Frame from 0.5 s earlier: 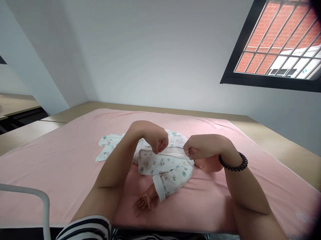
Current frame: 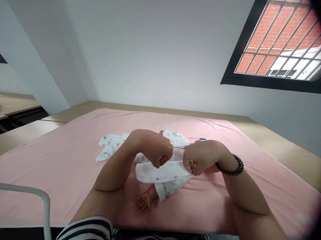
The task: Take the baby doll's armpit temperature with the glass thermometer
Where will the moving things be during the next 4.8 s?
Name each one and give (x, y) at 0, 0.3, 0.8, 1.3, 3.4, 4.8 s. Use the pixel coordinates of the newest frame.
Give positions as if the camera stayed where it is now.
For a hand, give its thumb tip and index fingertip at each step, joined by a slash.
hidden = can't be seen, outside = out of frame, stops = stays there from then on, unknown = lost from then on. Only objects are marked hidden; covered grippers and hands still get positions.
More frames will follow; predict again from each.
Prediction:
glass thermometer with blue end: (199, 139) hidden hidden hidden (198, 139) (188, 135)
left hand: (155, 165)/(157, 166) (155, 152)/(159, 152) (156, 155)/(157, 150) (157, 149)/(158, 144) (156, 131)/(160, 129) (170, 136)/(173, 134)
right hand: (199, 174)/(195, 175) (189, 157)/(181, 154) (189, 157)/(183, 155) (190, 156)/(184, 152) (203, 139)/(199, 137) (196, 134)/(192, 133)

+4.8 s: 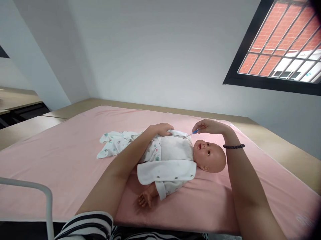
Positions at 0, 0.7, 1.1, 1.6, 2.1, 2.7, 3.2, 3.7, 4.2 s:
glass thermometer with blue end: (190, 135) (190, 139) (188, 138) (185, 138) (183, 137) (183, 137) (183, 137) hidden hidden
left hand: (171, 135)/(173, 133) (171, 133)/(174, 130) (171, 133)/(174, 129) (171, 134)/(174, 130) (172, 131)/(172, 134) (165, 130)/(165, 131) (162, 125)/(161, 126) (150, 133)/(150, 131) (163, 148)/(169, 137)
right hand: (197, 133)/(193, 133) (199, 139)/(199, 138) unknown

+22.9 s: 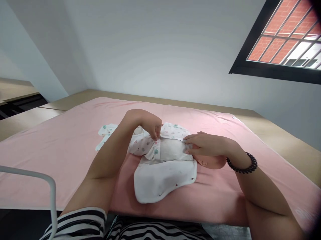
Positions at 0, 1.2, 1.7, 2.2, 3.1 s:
left hand: (156, 141)/(158, 140) (157, 112)/(160, 115) (137, 129)/(140, 126) (129, 130)/(133, 128) (138, 135)/(141, 131)
right hand: (187, 151)/(189, 152) (190, 134)/(188, 120) (196, 134)/(195, 120) (198, 137)/(193, 126) (196, 138)/(189, 132)

